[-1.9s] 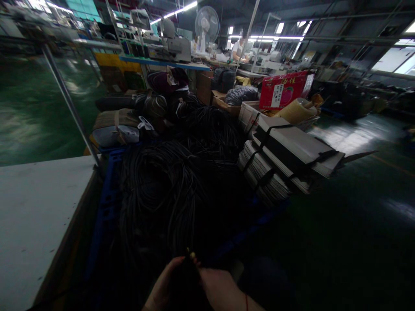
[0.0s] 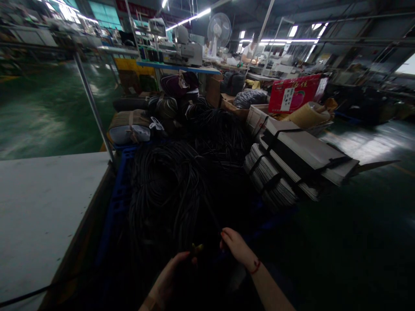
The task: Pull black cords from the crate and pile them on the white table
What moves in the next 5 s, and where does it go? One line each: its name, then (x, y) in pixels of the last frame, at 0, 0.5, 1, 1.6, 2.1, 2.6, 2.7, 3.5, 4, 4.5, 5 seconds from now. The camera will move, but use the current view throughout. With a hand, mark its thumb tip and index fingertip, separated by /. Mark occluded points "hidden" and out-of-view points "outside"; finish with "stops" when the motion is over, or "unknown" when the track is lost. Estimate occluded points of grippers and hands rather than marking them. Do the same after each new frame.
thick bundle of black cords: (186, 247) (189, 249) (187, 246) (190, 247) (195, 243) (194, 243) (191, 244) (197, 244) (195, 244) (199, 244) (194, 244)
left hand: (190, 253)/(194, 252) (191, 252)/(197, 252) (189, 251)/(193, 251) (193, 253)/(197, 251) (193, 254)/(196, 250) (195, 252)/(199, 249) (195, 251)/(198, 248) (200, 252)/(201, 250) stops
right hand: (222, 232)/(220, 239) (207, 270)/(205, 276) (225, 219)/(224, 223) (229, 214)/(228, 215) (206, 230)/(203, 231) (208, 220)/(203, 216) (217, 213)/(214, 209) (205, 237)/(204, 240) (228, 217)/(227, 214) (224, 231)/(223, 228) (229, 214)/(229, 213)

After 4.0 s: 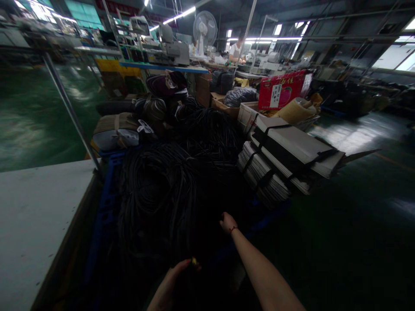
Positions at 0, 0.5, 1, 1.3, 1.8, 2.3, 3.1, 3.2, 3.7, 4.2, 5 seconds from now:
thick bundle of black cords: (185, 254) (189, 253) (184, 255) (187, 252) (187, 254) (192, 255) (176, 256) (178, 256) (190, 254) (182, 256) (184, 257)
left hand: (189, 261)/(194, 260) (191, 261)/(194, 260) (189, 262)/(191, 260) (187, 263)/(189, 257) (189, 261)/(194, 260) (189, 259)/(197, 256) (179, 262)/(185, 261) (180, 261)/(186, 262) (187, 261)/(195, 261) (182, 262)/(188, 267) (183, 262)/(190, 265)
right hand: (221, 220)/(221, 216) (216, 236)/(215, 233) (222, 217)/(221, 215) (222, 215)/(222, 213) (220, 220)/(218, 222) (210, 280)/(204, 279) (220, 220)/(219, 218) (223, 219)/(223, 217) (209, 280)/(206, 276) (210, 216)/(210, 214) (214, 220)/(212, 218)

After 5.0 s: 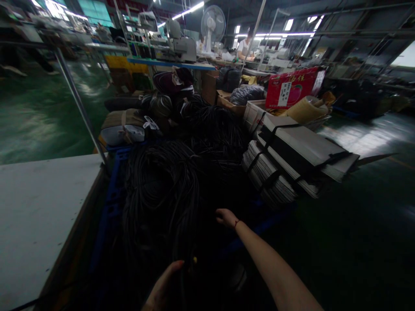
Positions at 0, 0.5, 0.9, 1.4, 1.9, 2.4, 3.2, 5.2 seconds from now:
left hand: (185, 261)/(192, 264) (187, 261)/(194, 264) (192, 258)/(200, 256) (186, 257)/(194, 257) (185, 258)/(193, 253) (185, 259)/(190, 262) (187, 260)/(194, 260) (188, 261)/(194, 254)
right hand: (217, 219)/(215, 217) (214, 232)/(214, 232) unknown

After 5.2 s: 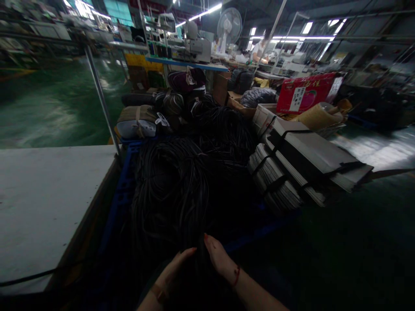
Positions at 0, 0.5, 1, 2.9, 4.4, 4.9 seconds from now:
thick bundle of black cords: (200, 245) (196, 234) (173, 246) hidden hidden hidden
left hand: (194, 249)/(199, 245) (207, 248)/(205, 229) (207, 257)/(205, 241) unknown
right hand: (206, 233)/(197, 243) (196, 248)/(193, 231) (183, 259)/(181, 239) unknown

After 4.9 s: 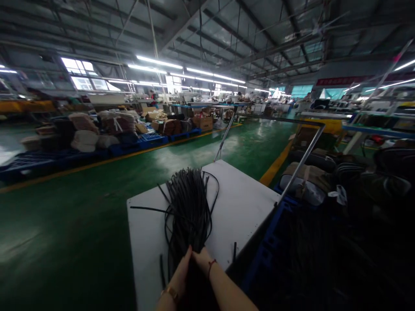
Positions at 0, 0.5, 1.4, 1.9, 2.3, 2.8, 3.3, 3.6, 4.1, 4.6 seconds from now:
thick bundle of black cords: (194, 231) (194, 235) (211, 257) stops

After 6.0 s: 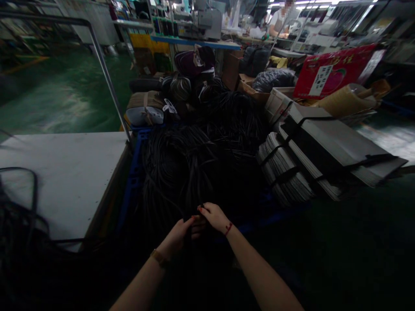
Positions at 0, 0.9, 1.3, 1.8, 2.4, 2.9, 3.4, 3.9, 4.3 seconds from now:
thin bunch of black cords: (192, 214) (141, 207) (164, 207) (188, 204) (173, 203) (194, 204) (173, 197) (172, 199) (177, 197)
left hand: (197, 218)/(201, 218) (137, 203)/(135, 206) (166, 209)/(168, 209) (188, 194)/(190, 196) (173, 212)/(171, 219) (194, 205)/(200, 207) (177, 196)/(177, 195) (173, 199)/(175, 200) (177, 201)/(179, 203)
right hand: (200, 210)/(202, 218) (193, 203)/(193, 203) (203, 200)/(200, 202) (195, 254)/(194, 261) (218, 206)/(217, 210) (208, 211)/(202, 214) (206, 206)/(207, 204) (199, 198)/(199, 196) (208, 191)/(206, 194)

